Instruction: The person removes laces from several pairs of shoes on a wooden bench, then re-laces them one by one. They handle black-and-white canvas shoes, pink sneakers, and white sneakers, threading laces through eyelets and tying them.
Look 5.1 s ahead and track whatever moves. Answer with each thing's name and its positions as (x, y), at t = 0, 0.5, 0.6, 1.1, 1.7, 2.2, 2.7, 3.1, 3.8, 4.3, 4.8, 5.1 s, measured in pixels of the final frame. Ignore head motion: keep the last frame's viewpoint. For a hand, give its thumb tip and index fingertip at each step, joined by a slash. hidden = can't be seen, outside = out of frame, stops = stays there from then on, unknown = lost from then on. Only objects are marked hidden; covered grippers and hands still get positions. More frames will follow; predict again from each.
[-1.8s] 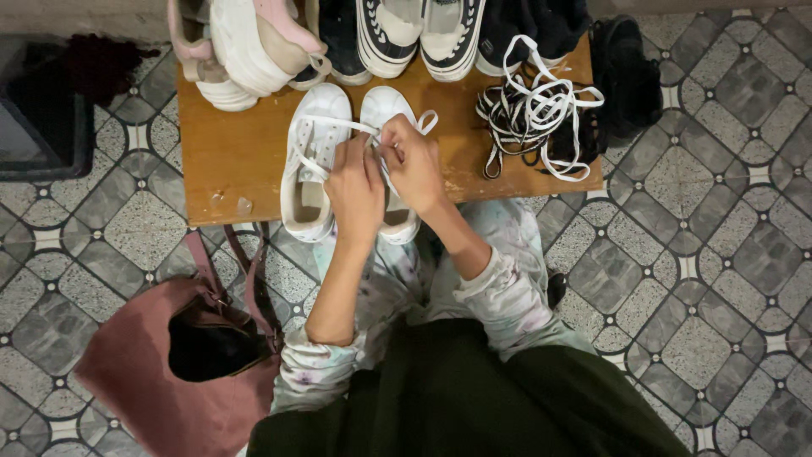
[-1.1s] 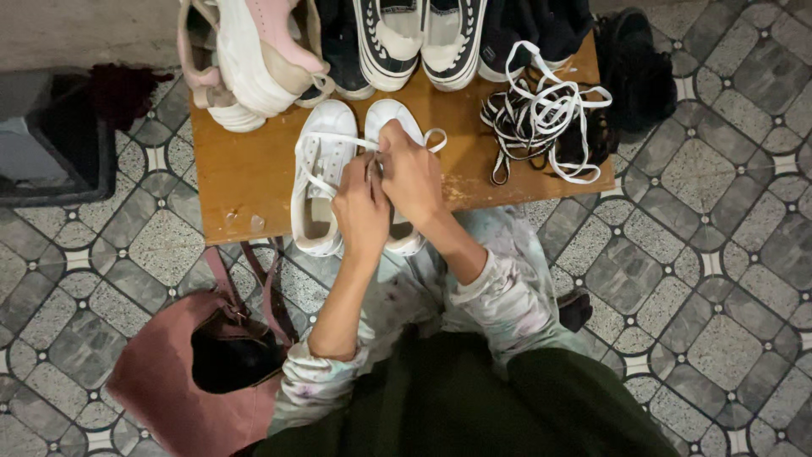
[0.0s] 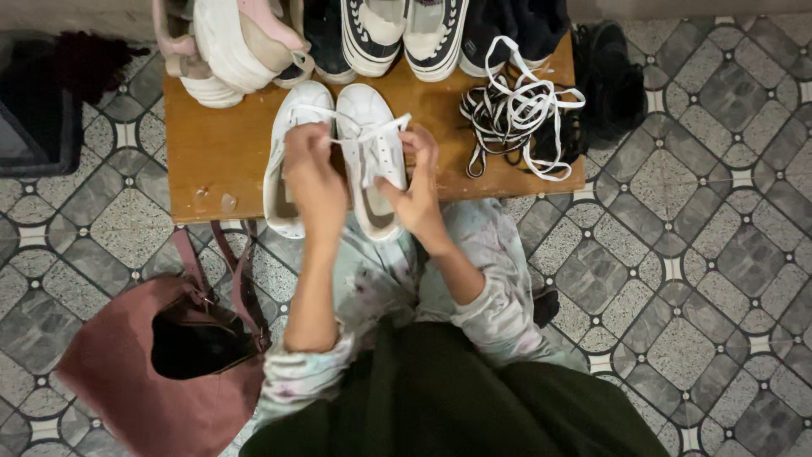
white sneaker: (372, 161) (374, 164) (372, 164) (368, 166) (358, 166) (386, 134) (381, 144) (378, 144) (371, 149) (376, 171) (374, 171) (378, 177)
white shoelace: (363, 132) (298, 190) (289, 193) (348, 153) (279, 155) (335, 174) (370, 133) (363, 139) (224, 182) (271, 205) (300, 190) (329, 173)
left hand: (324, 137)/(324, 137) (170, 243)/(174, 244) (150, 250)/(157, 256) (331, 161)/(329, 151) (192, 150)/(198, 153) (222, 271)/(244, 275) (371, 145)/(351, 139) (348, 145)/(343, 142) outside (184, 278)/(176, 251) (249, 239)/(251, 216) (307, 195)/(300, 175)
right hand: (376, 174)/(403, 131) (391, 160)/(413, 139) (384, 164)/(408, 139) (385, 190)/(393, 126) (387, 192)/(405, 127) (417, 156)/(421, 113) (415, 179)/(412, 129) (417, 184)/(409, 130) (404, 169)/(402, 123) (404, 190)/(397, 147) (404, 185)/(399, 146) (388, 175)/(396, 142)

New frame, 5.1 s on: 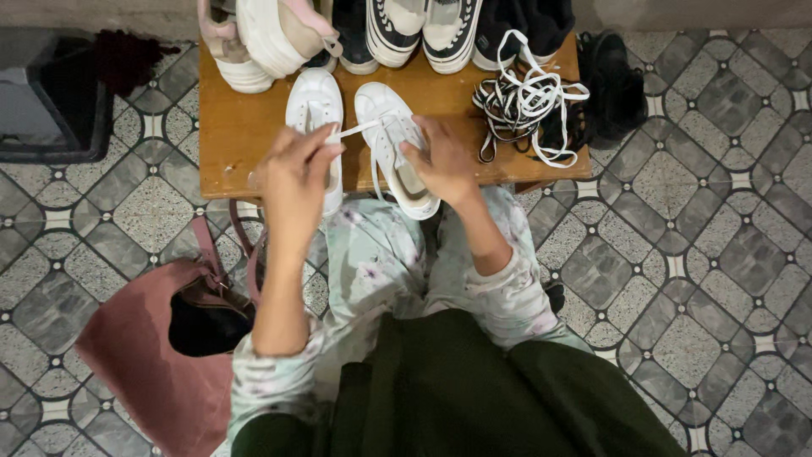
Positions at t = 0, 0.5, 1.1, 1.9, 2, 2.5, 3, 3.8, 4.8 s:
white shoelace: (355, 129) (333, 142) (333, 137) (399, 126) (411, 117) (474, 108) (504, 108) (444, 110) (450, 115)
left hand: (334, 150)/(329, 130) (393, 124)/(395, 125) (398, 123)/(399, 122) (407, 141)/(398, 111) (411, 152)/(392, 113) (388, 163)/(376, 117) (388, 165)/(382, 125) (385, 144)/(378, 126) (382, 140)/(385, 140)
right hand: (406, 147)/(414, 116) (414, 123)/(415, 118) (413, 121)/(415, 115) (418, 110)/(422, 109) (432, 104)/(433, 105) (683, 86)/(664, 93) outside/(805, 92) (402, 137)/(399, 129) (401, 146)/(407, 124)

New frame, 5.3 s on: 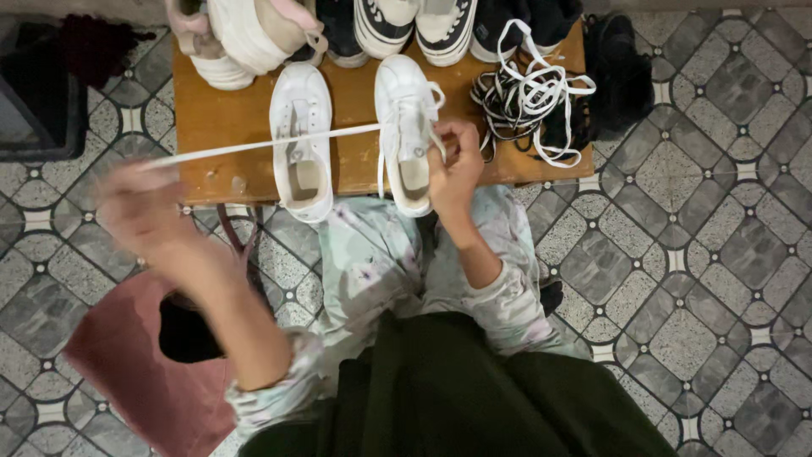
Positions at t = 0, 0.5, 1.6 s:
white sneaker: (406, 135) (413, 98) (409, 76)
white shoelace: (311, 137) (317, 144) (380, 136)
left hand: (157, 183)/(155, 177) (369, 139)/(362, 103) (365, 142)/(367, 128)
right hand: (433, 147)/(438, 131) (436, 139)/(443, 135) (430, 121)/(447, 69)

